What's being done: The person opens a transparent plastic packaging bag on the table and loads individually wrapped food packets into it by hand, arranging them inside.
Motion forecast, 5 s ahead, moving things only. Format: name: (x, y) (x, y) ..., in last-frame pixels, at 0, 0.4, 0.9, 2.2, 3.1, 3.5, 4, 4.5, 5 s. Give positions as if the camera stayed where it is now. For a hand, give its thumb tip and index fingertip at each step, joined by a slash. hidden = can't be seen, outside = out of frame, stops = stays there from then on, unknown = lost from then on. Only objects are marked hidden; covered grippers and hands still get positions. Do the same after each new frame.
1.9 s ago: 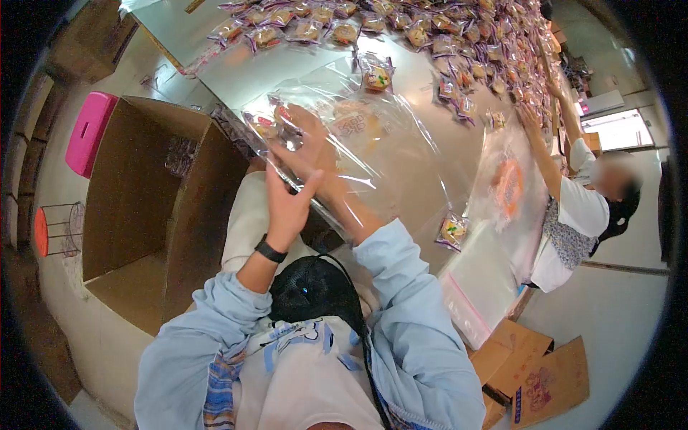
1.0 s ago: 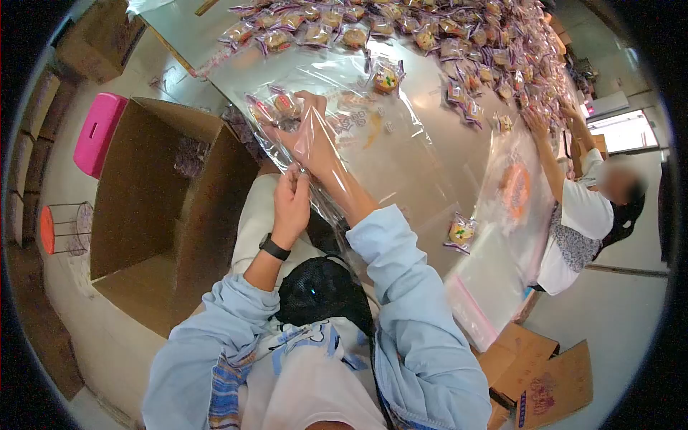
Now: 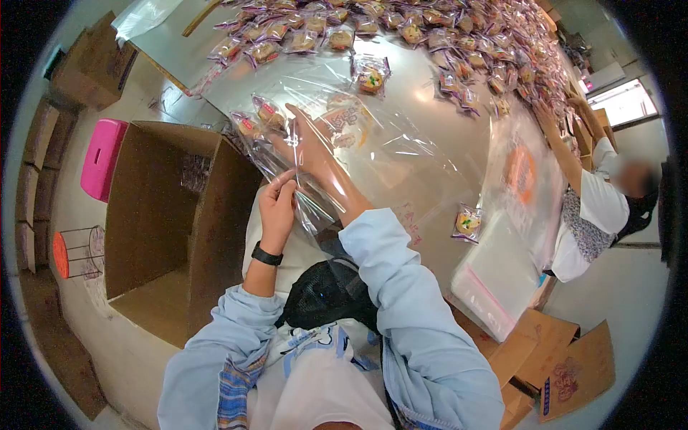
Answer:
large transparent printed plastic bag: (339, 150) (344, 153) (347, 156) (347, 157) (342, 153) (331, 155) (343, 152) (354, 161) (332, 164)
purple-edged wrapped pastry packet: (245, 125) (247, 123) (245, 131) (246, 139) (237, 136) (235, 136) (259, 137) (262, 140) (267, 160)
purple-edged wrapped pastry packet: (268, 112) (273, 115) (269, 118) (265, 119) (265, 116) (259, 124) (273, 117) (314, 115) (314, 115)
purple-edged wrapped pastry packet: (370, 77) (370, 77) (370, 77) (370, 77) (370, 77) (370, 77) (370, 77) (370, 77) (356, 76)
left hand: (292, 181)/(296, 170) (295, 178)/(300, 168) (303, 181)/(306, 171) (261, 167)/(262, 159) (235, 127)/(233, 125) (223, 123)/(226, 119) (257, 114)/(241, 108) (259, 113)/(230, 106) (233, 143)/(231, 132)
right hand: (270, 140)/(290, 113) (269, 135)/(294, 113) (271, 148)/(289, 114) (275, 150)/(282, 140) (263, 148)/(274, 110) (260, 140)/(267, 114) (288, 138)/(286, 102) (415, 192)/(403, 183) (353, 90)/(352, 63)

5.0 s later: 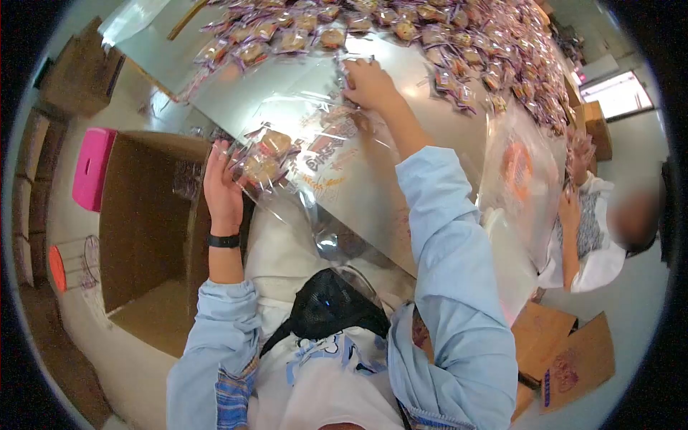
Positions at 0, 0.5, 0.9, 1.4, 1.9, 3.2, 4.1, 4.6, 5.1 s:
large transparent printed plastic bag: (328, 172) (362, 149) (384, 153) (361, 157) (353, 160) (365, 159) stops
purple-edged wrapped pastry packet: (259, 169) (288, 143) (282, 138) stops
purple-edged wrapped pastry packet: (350, 77) (506, 196) (446, 257) (407, 234) (405, 254) (415, 241) (409, 229) (403, 243) (410, 231)
left hand: (223, 155)/(220, 141) (266, 122)/(250, 109) (370, 221)/(371, 181) (342, 225)/(338, 197) (328, 211)/(332, 202) (349, 234)/(356, 209) (349, 236)/(358, 212) (341, 231)/(358, 203) (356, 237)/(364, 199)
right hand: (347, 92)/(346, 63) (477, 196)/(489, 165) (428, 252)/(451, 223) (389, 243)/(410, 214) (411, 244)/(409, 217) (422, 233)/(428, 221) (422, 233)/(429, 226) (412, 231)/(412, 217) (420, 216)/(392, 200)

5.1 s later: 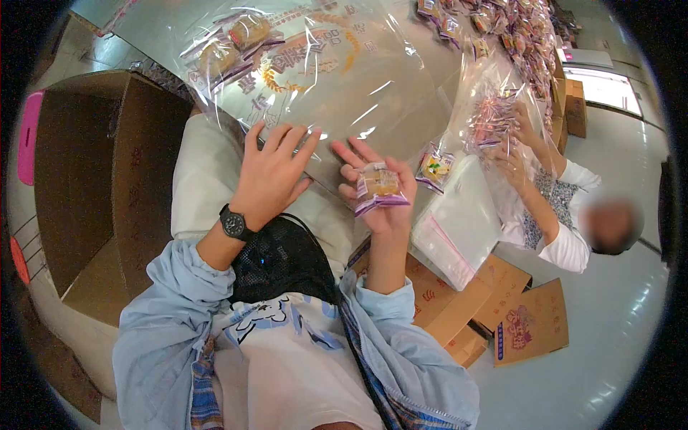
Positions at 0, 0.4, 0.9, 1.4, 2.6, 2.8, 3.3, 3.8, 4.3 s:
large transparent printed plastic bag: (317, 86) (319, 82) (312, 85) (304, 82) (282, 75) (280, 71) (286, 68) (288, 65) (284, 56)
purple-edged wrapped pastry packet: (216, 57) (216, 57) (216, 57) (216, 57) (174, 62) (177, 55) (169, 60) stops
purple-edged wrapped pastry packet: (249, 30) (249, 30) (249, 30) (249, 30) (249, 30) (249, 30) (249, 30) (216, 19) (218, 14)
purple-edged wrapped pastry packet: (378, 187) (350, 187) (335, 129) hidden hidden hidden hidden hidden hidden
left hand: (305, 180)/(317, 132) (307, 175)/(312, 130) (293, 139)/(297, 125) (309, 137)/(310, 124) (176, 65)/(150, 65) (186, 71)/(168, 68) (165, 64)/(161, 54) (171, 59)/(174, 58) (172, 58)/(171, 59)
right hand: (389, 160)/(353, 135) (353, 166)/(324, 126) (339, 121)/(346, 100) (276, 136)/(261, 99) (193, 72)/(195, 47) (198, 70)/(193, 44) (191, 74)/(191, 51) (212, 64)/(209, 21) (230, 17)/outside

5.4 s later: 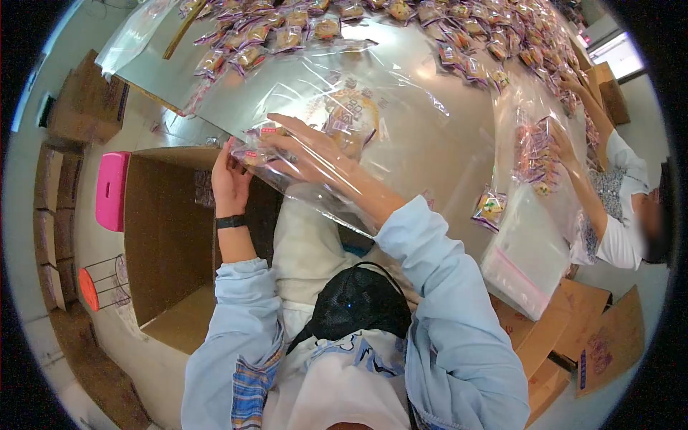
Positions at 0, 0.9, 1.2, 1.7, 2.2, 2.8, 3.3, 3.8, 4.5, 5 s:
large transparent printed plastic bag: (344, 140) (336, 139) (335, 140) (332, 138) (335, 137) (333, 140) (331, 138) (335, 144) (326, 143) (316, 144)
purple-edged wrapped pastry packet: (251, 156) (240, 147) (242, 150) (240, 149) (239, 145) (242, 153) (240, 150) (236, 147) (232, 137) (224, 131)
purple-edged wrapped pastry packet: (269, 134) (264, 130) (263, 133) (259, 129) (259, 127) (248, 134) (246, 127) stops
purple-edged wrapped pastry packet: (344, 127) (344, 127) (344, 127) (344, 127) (344, 127) (344, 127) (344, 127) (329, 118) (272, 108) (249, 103)
left hand: (223, 145)/(235, 138) (257, 161)/(268, 165) (259, 169)/(266, 172) (250, 161)/(258, 163) (248, 157)/(256, 157) (256, 160)/(261, 161) (241, 158)/(232, 152) (235, 152)/(230, 146) (234, 143)/(224, 137) (217, 151)/(204, 150)
right hand: (272, 168)/(267, 140) (261, 155)/(262, 130) (259, 163)/(257, 139) (258, 162)/(256, 127) (275, 134)/(278, 116) (268, 140)/(271, 123) (271, 148)/(264, 126) (326, 135)/(321, 103) (280, 101)/(288, 90) (266, 132)/(276, 93)

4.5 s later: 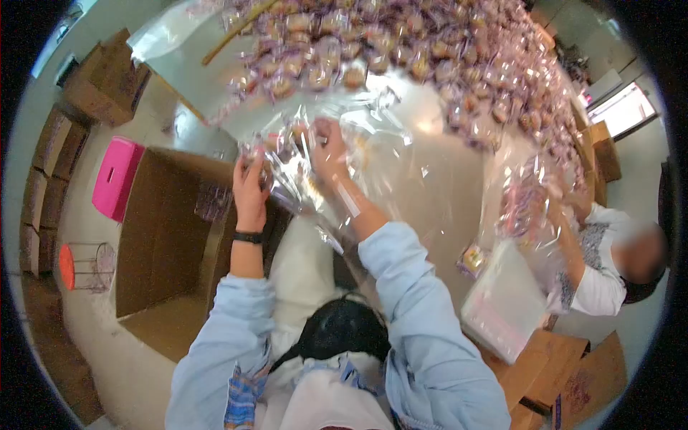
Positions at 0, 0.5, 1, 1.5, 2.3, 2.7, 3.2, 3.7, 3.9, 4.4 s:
large transparent printed plastic bag: (339, 177) (331, 177) (352, 191) (373, 207) (357, 204) (355, 203) (358, 205) (351, 206) (351, 211) (366, 213)
purple-edged wrapped pastry packet: (255, 154) (249, 147) (270, 166) (270, 166) (279, 185) (279, 183) (279, 191) stops
purple-edged wrapped pastry packet: (276, 140) (276, 140) (276, 140) (276, 140) (295, 174) (296, 169) (301, 170) (299, 175) (297, 182) (307, 192)
purple-edged wrapped pastry packet: (304, 135) (282, 127) (301, 145) (338, 160) (314, 165) (314, 162) (318, 164) (306, 157) (310, 168) (322, 171)
left hand: (258, 159)/(247, 152) (241, 163)/(226, 159) (363, 272)/(344, 250) (377, 242)/(363, 217) (364, 231)/(339, 192) (353, 216)/(336, 188) (358, 221)/(339, 191) (356, 223)/(344, 201) (353, 232)/(342, 204) (291, 216)/(284, 209)
right hand: (306, 132)/(314, 124) (287, 157)/(304, 123) (314, 173)/(326, 139) (342, 181)/(357, 155) (318, 181)/(333, 147) (308, 184)/(331, 147) (326, 181)/(332, 147) (320, 161)/(332, 152) (327, 185)/(335, 169) (340, 205)/(347, 170)

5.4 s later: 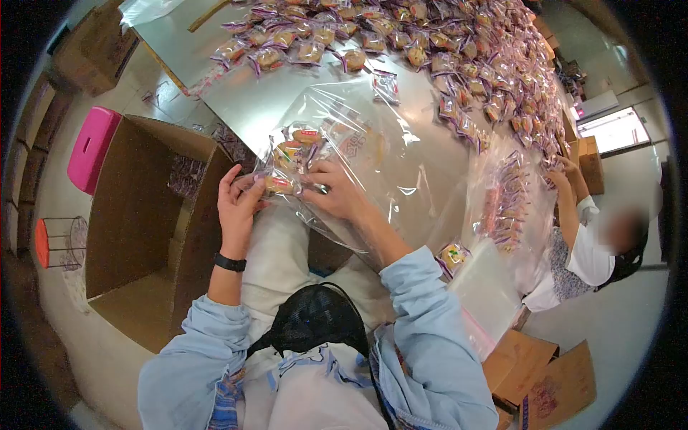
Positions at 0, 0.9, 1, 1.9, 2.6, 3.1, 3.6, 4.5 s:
large transparent printed plastic bag: (360, 172) (350, 177) (348, 176) (345, 173) (346, 178) (344, 176) (354, 170) (367, 179)
purple-edged wrapped pastry packet: (278, 185) (269, 190) (268, 191) (267, 189) (260, 188) (252, 173) (272, 163) (284, 176)
purple-edged wrapped pastry packet: (306, 137) (306, 137) (317, 140) (298, 137) (297, 135) (299, 131) (318, 123) (337, 137)
left hand: (260, 183)/(242, 167) (262, 182)/(262, 174) (262, 183)/(261, 176) (258, 180)/(262, 175) (255, 189)/(258, 182) (266, 187)/(265, 177) (270, 171)/(260, 161) (271, 178)/(259, 147)
right hand: (303, 198)/(301, 181) (304, 180)/(297, 160) (312, 178)/(304, 155) (292, 171)/(306, 133) (280, 190)/(306, 131) (286, 174)/(309, 128) (309, 162)/(331, 119) (327, 148)/(321, 125)

